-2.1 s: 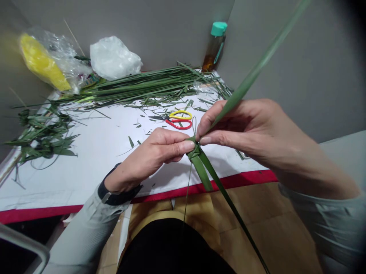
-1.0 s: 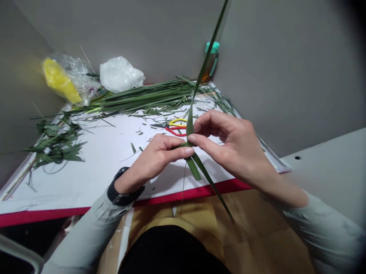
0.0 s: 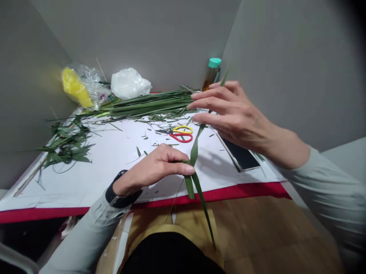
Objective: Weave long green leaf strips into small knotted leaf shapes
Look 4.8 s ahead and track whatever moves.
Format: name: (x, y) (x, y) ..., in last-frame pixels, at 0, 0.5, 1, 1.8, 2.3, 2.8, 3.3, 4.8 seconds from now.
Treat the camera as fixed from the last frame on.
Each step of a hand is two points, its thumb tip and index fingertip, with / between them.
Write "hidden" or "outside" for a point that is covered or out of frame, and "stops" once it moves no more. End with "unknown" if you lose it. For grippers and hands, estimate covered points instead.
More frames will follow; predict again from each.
woven green leaf ornament: (192, 162) (182, 147) (186, 147) (194, 147) (198, 152) (195, 147) (202, 146) (196, 145)
left hand: (203, 173)/(170, 172) (191, 153)/(179, 162) (200, 157)/(191, 164) (212, 155)/(201, 166) (214, 158)/(192, 168) (210, 158)/(200, 171) (207, 156)/(191, 169) (206, 152)/(197, 164)
right hand: (203, 115)/(189, 122) (223, 140)/(207, 135) (205, 146)/(194, 142) (202, 145)/(208, 156) (211, 143)/(207, 145) (215, 154)/(195, 152) (210, 150)/(204, 139) (214, 155)/(197, 133)

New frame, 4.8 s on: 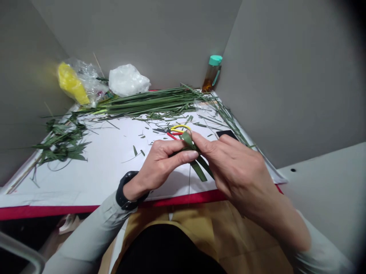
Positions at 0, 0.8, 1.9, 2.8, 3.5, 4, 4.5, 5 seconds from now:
woven green leaf ornament: (190, 146) (190, 144) (195, 154) (192, 149) (189, 148) (184, 143) (189, 147) (182, 148)
left hand: (200, 154)/(191, 166) (195, 151)/(191, 162) (208, 167)/(193, 177) (203, 159)/(198, 168) (197, 155)/(192, 163) (189, 149)/(189, 155) (197, 152)/(191, 161) (187, 149)/(186, 160)
right hand: (208, 157)/(192, 134) (203, 154)/(193, 134) (200, 144)/(216, 162) (196, 146)/(204, 158) (211, 156)/(184, 136) (217, 165)/(195, 151) (212, 161)/(203, 138) (204, 160)/(202, 170)

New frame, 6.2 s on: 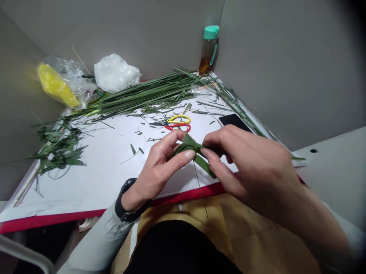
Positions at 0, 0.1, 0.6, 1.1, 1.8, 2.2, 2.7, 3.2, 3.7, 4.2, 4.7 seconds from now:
woven green leaf ornament: (190, 147) (190, 144) (191, 149) (191, 151) (186, 152) (185, 149) (182, 147) (173, 147) (163, 161) (169, 167) (173, 171)
left hand: (194, 150)/(192, 151) (193, 149)/(186, 156) (190, 149)/(183, 164) (195, 154)/(185, 176) (193, 157)/(183, 172) (191, 153)/(181, 170) (191, 149)/(182, 168) (180, 147)/(178, 165) (168, 160)/(167, 175) (169, 162)/(173, 184) (172, 166)/(172, 181)
right hand: (208, 149)/(205, 149) (206, 149)/(202, 145) (199, 148)/(199, 151) (195, 151)/(199, 158) (204, 151)/(200, 162) (207, 155)/(201, 161) (206, 157)/(198, 154) (187, 151)/(183, 157) (179, 167)/(182, 182) (178, 164)/(179, 174) (179, 170)/(180, 183)

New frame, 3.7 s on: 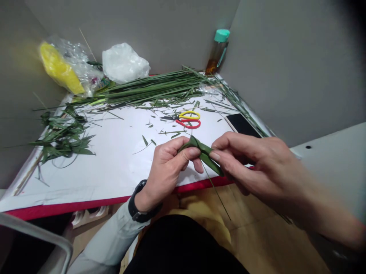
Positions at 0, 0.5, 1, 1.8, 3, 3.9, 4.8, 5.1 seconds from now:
woven green leaf ornament: (196, 146) (205, 151) (209, 155) (203, 155) (221, 164) (222, 148) stops
left hand: (203, 145)/(201, 159) (206, 145)/(207, 167) (208, 149)/(206, 164) (207, 156)/(205, 161) (225, 145)/(225, 155) (237, 156)/(230, 149) (227, 149)/(234, 145) (227, 147)/(231, 139)
right hand: (214, 151)/(216, 165) (216, 147)/(214, 157) (215, 153)/(217, 165) (215, 160)/(220, 174) (227, 163)/(239, 179) (232, 153)/(237, 166) (245, 159)/(238, 169) (243, 165)/(234, 171)

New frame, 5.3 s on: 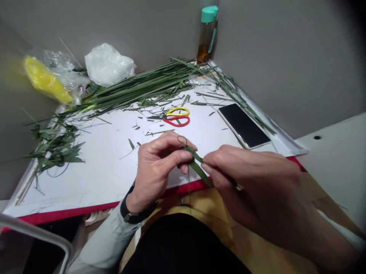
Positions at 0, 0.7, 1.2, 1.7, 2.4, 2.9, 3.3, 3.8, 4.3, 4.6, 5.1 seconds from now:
woven green leaf ornament: (193, 156) (197, 157) (201, 158) (199, 154) (205, 158) (207, 161) (204, 157) (197, 156) (201, 157) (199, 157) (198, 155)
left hand: (196, 151)/(196, 152) (205, 149)/(199, 148) (199, 149)/(201, 140) (203, 143)/(201, 149) (208, 158)/(205, 160) (214, 161)/(208, 163) (207, 151)/(202, 161) (194, 154)/(197, 159) (207, 165)/(199, 162) (211, 165)/(199, 160) (198, 155)/(198, 148)
right hand: (214, 173)/(210, 180) (202, 154)/(206, 166) (205, 153)/(211, 168) (204, 149)/(213, 163) (201, 164)/(218, 167) (202, 155)/(219, 167) (207, 161)/(214, 164) (199, 165)/(205, 161) (200, 168)/(213, 166) (201, 164)/(212, 166) (200, 153)/(211, 166)

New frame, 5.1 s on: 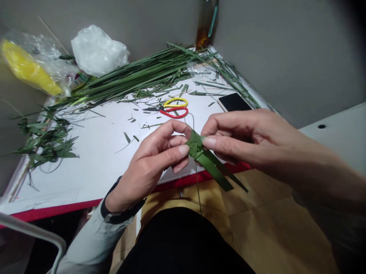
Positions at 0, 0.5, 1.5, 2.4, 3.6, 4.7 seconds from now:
woven green leaf ornament: (196, 146) (201, 151) (205, 130) (187, 102) (201, 106) (201, 109)
left hand: (196, 146)/(196, 138) (212, 138)/(199, 140) (216, 111)/(200, 124) (195, 118)/(196, 104) (204, 115)/(210, 98) (216, 110)/(208, 106)
right hand: (199, 144)/(210, 157) (211, 143)/(211, 159) (210, 135)/(208, 137) (187, 118)/(181, 105) (218, 108)/(220, 95) (219, 106)/(221, 105)

